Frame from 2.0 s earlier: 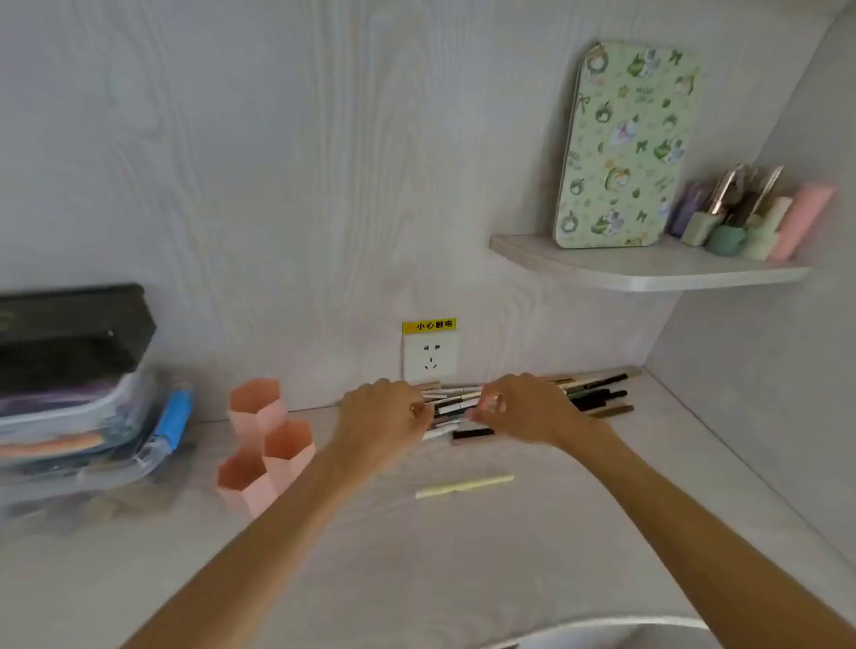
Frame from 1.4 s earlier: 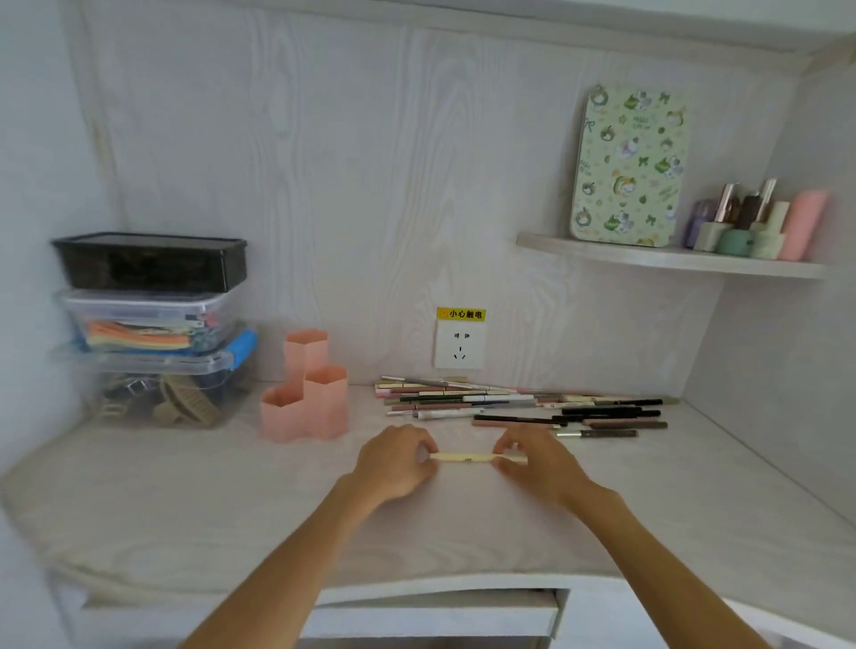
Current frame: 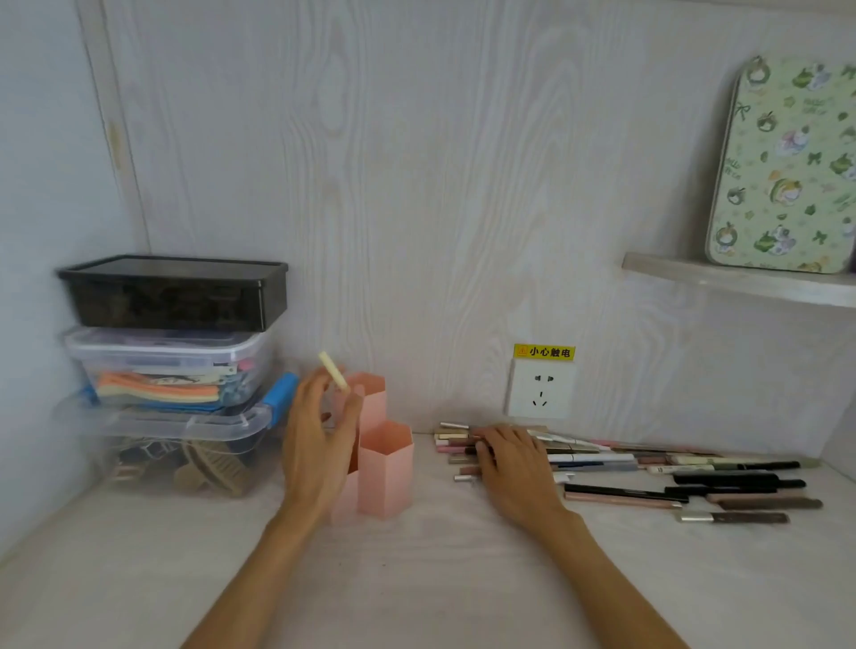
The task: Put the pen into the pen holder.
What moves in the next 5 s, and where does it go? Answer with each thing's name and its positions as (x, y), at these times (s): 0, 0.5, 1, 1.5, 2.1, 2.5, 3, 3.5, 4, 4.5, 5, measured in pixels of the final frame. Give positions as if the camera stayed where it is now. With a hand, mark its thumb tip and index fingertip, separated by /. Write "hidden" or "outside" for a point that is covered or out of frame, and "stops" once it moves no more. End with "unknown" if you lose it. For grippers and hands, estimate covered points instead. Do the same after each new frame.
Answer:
pink hexagonal pen holder: (373, 455) (369, 455) (402, 450) (401, 447) (401, 447) (402, 445) (396, 443) (378, 437) (355, 428) (378, 438) (382, 452)
pale yellow pen: (336, 373) (355, 380) stops
pinkish white pen: hidden (463, 458) (471, 424) (495, 432) (515, 440) (471, 490) (471, 490) (480, 426) (338, 421) (329, 446) (329, 446)
slim gold pencil: hidden hidden hidden (500, 377) (486, 341) (426, 369) (380, 388) stops
white pen with clear cap: hidden hidden (538, 528) (538, 528) (538, 528) (538, 528) (538, 528) (538, 528) (538, 528) (538, 528) (535, 503)
left hand: (357, 388)/(344, 371) (389, 481)/(350, 394) (410, 493)/(375, 432) (404, 482)/(375, 433) (405, 477)/(374, 432) (407, 478)/(374, 433) (396, 476)/(367, 431) (386, 469)/(344, 429) (375, 465)/(348, 436) (381, 469)/(351, 437) (382, 489)/(356, 448)
right hand: (483, 438)/(470, 428) (480, 448)/(464, 442) (473, 429)/(467, 422) (488, 375)/(494, 366) (519, 333)/(523, 327) (433, 358)/(434, 336) (496, 464)/(477, 453) (479, 428)/(475, 417) (342, 419)/(348, 403) (481, 498)/(477, 494) (501, 490)/(490, 480)

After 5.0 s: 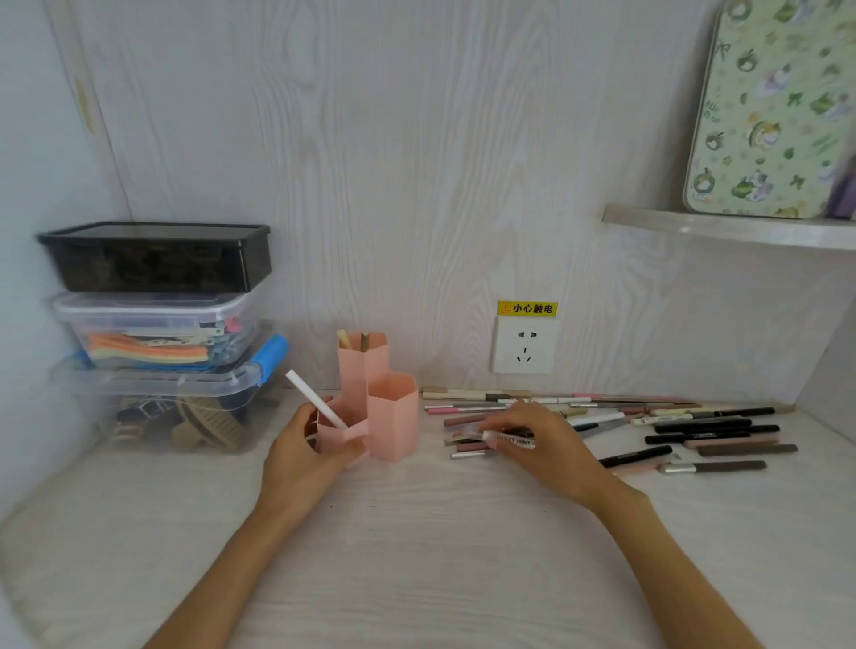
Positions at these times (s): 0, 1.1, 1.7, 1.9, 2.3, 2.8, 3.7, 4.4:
white pen with clear cap: (508, 439) (382, 384) stops
slim grey pencil: hidden (480, 455) (496, 355) (447, 289) (392, 312) (391, 335) stops
reddish brown pencil: hidden hidden (492, 443) (492, 443) (492, 443) (492, 443) (408, 343) (401, 380)
left hand: (370, 439)/(344, 403) (367, 435)/(337, 399) (370, 435)/(339, 402) (369, 436)/(338, 401) (367, 437)/(339, 402) (368, 436)/(338, 408) (377, 439)/(344, 403) (359, 411)/(275, 362)
right hand: (484, 436)/(473, 428) (478, 466)/(474, 456) (505, 328)/(501, 324) (485, 256)/(500, 240) (401, 300)/(404, 272) (466, 377)/(458, 378) (421, 345)/(458, 272) (496, 404)/(483, 381)

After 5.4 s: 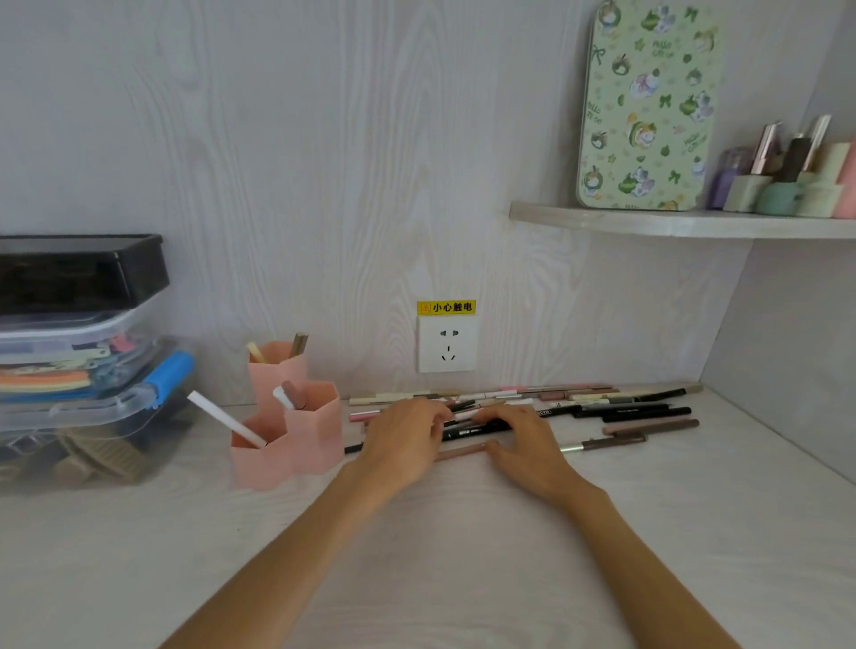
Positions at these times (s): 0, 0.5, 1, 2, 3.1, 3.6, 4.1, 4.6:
slim pink and silver pencil: hidden (485, 420) (458, 346) (248, 330) (271, 353) hidden hidden hidden
rose gold pencil: (461, 451) (461, 451) (461, 451) (461, 451) (416, 458) (212, 298) (242, 336) (248, 354)
black pen with white lettering: (472, 430) (490, 433) (480, 442) (388, 439) (438, 436) (398, 422) (416, 388) (411, 372)
left hand: (437, 412)/(453, 406) (485, 420)/(483, 415) (455, 357)/(450, 352) (247, 330)/(219, 296) (357, 456)/(376, 426) (192, 293)/(161, 272) (244, 317)/(240, 305) (258, 430)/(183, 384)
right hand: (487, 443)/(470, 416) (498, 438)/(493, 431) (473, 447)/(465, 426) (396, 445)/(390, 424) (456, 435)/(450, 425) (409, 424)/(406, 411) (442, 381)/(431, 380) (439, 357)/(466, 335)

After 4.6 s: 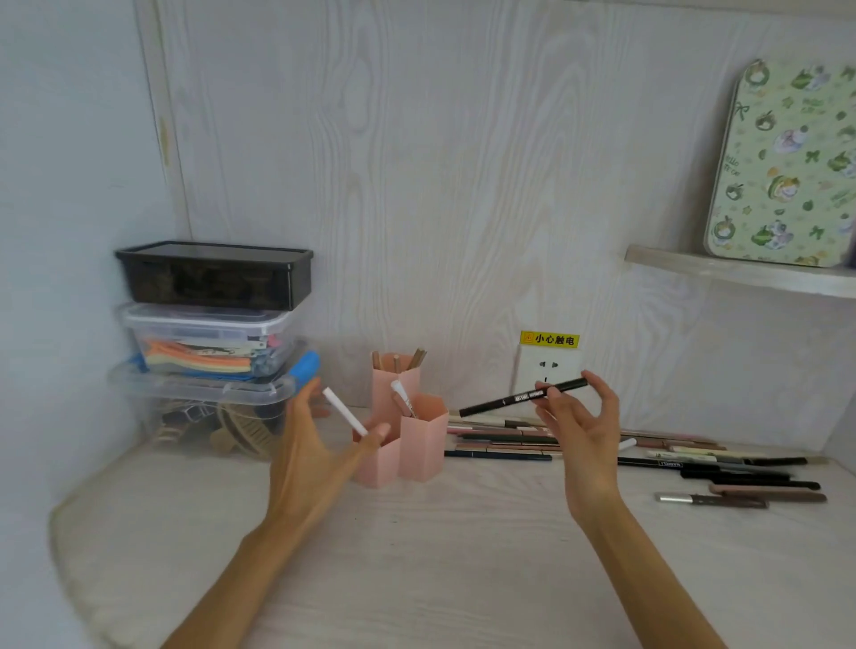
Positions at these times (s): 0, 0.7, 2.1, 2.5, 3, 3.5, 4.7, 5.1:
black pen with white lettering: (524, 397) (411, 391) (401, 386) stops
dark green pencil: (498, 455) hidden (502, 462) (396, 368) (391, 390) stops
slim cream pencil: hidden hidden hidden (492, 447) (544, 426) (503, 344) (395, 350) (395, 350)
left hand: (384, 431)/(319, 380) (381, 446)/(350, 421) (460, 457)/(461, 440) (361, 342)/(354, 338) (416, 383)/(414, 364) (385, 382)/(367, 341) (482, 466)/(490, 451) (516, 458)/(510, 453)
right hand: (553, 387)/(578, 369) (414, 379)/(404, 348) (536, 466)/(535, 456) (515, 451)/(517, 447) (576, 414)/(600, 403) (545, 329)/(571, 316) (571, 464)/(553, 445) (556, 461)/(530, 442)

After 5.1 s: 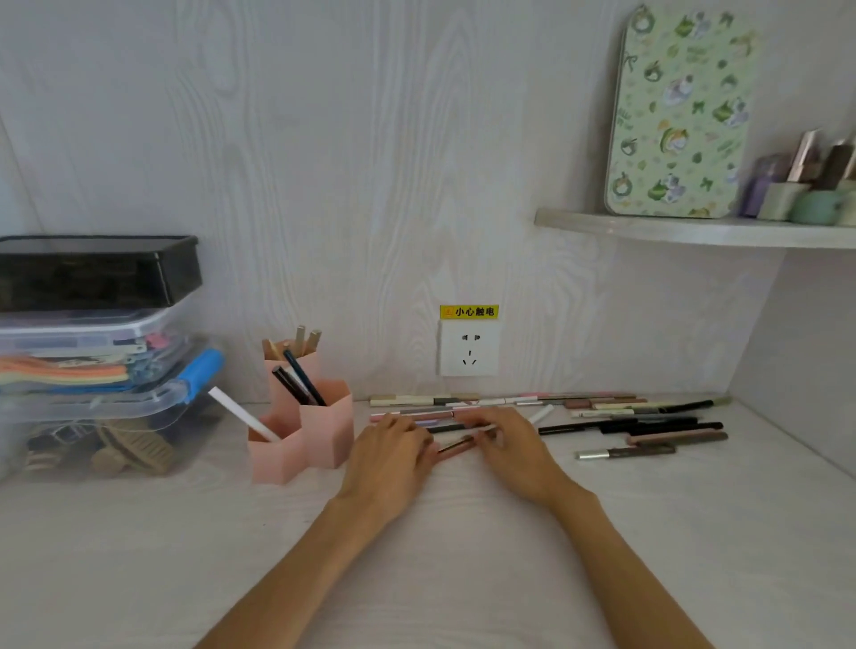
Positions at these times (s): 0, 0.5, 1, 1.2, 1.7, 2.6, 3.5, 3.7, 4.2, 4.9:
slim bronze pencil: (461, 442) (463, 440) (372, 406) (300, 359) (249, 312) (267, 348) hidden hidden hidden hidden
dusty rose pencil: (455, 452) (455, 452) (422, 465) (413, 446) (410, 438) (290, 286) (275, 339) stops
dark green pencil: hidden (415, 431) (415, 431) (415, 431) (415, 431) (415, 431) (415, 431) (415, 431) (435, 435) (298, 387)
pinkish brown pen: hidden hidden hidden hidden hidden hidden hidden hidden (444, 389) (443, 409)
white marker pen: (540, 415) (501, 439) (520, 427) stops
left hand: (439, 437)/(436, 432) (429, 437)/(430, 436) (392, 401)/(393, 390) (310, 349)/(284, 337) (253, 289)/(217, 254) (283, 450)/(250, 409) (358, 451)/(370, 433) (400, 438)/(409, 395) (403, 426)/(406, 415) (249, 351)/(251, 350)
right hand: (482, 434)/(455, 418) (518, 436)/(507, 412) (449, 459)/(445, 453) (434, 448)/(431, 445) (426, 444)/(421, 439) (320, 251)/(320, 231) (487, 406)/(474, 398) (468, 423)/(452, 403) (457, 409)/(452, 406) (456, 404)/(450, 402)

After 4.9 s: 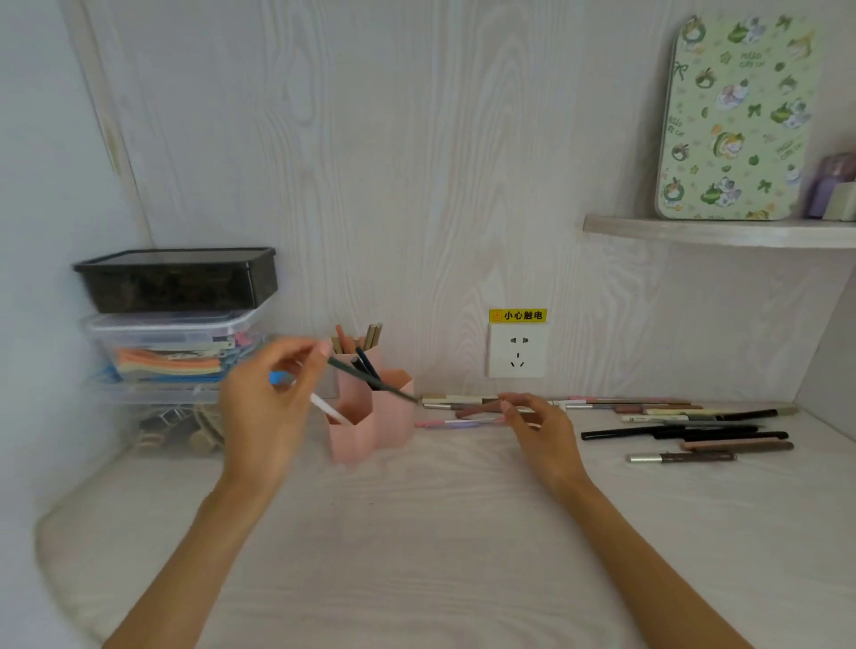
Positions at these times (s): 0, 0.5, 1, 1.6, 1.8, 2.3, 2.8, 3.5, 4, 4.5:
dark green pencil: (368, 377) (408, 358) stops
pinkish brown pen: (492, 407) (500, 393) (461, 345) (356, 333) (347, 338) hidden hidden hidden hidden hidden
small purple makeup brush: (461, 424) (461, 424) (461, 424) (461, 424) (461, 424) (461, 424) (456, 447) (329, 291) hidden hidden
pink and silver makeup brush: (439, 424) (439, 424) (439, 424) (439, 424) (439, 424) (439, 424) (493, 437) (469, 436) (473, 399) (394, 273)
left hand: (328, 345)/(329, 344) (380, 350)/(382, 352) (355, 420)/(324, 414) (346, 416)/(328, 405) (346, 418)/(312, 411) (425, 439)/(443, 402) (427, 442)/(431, 434) (306, 251)/(299, 256) (320, 351)/(291, 327) (364, 419)/(290, 378)
right hand: (505, 402)/(499, 400) (520, 389)/(512, 387) (481, 334)/(504, 315) (362, 318)/(359, 320) (421, 319)/(411, 317) (503, 428)/(495, 424) (499, 438)/(488, 431) (496, 437)/(494, 436) (503, 402)/(499, 396) (441, 251)/(437, 250)

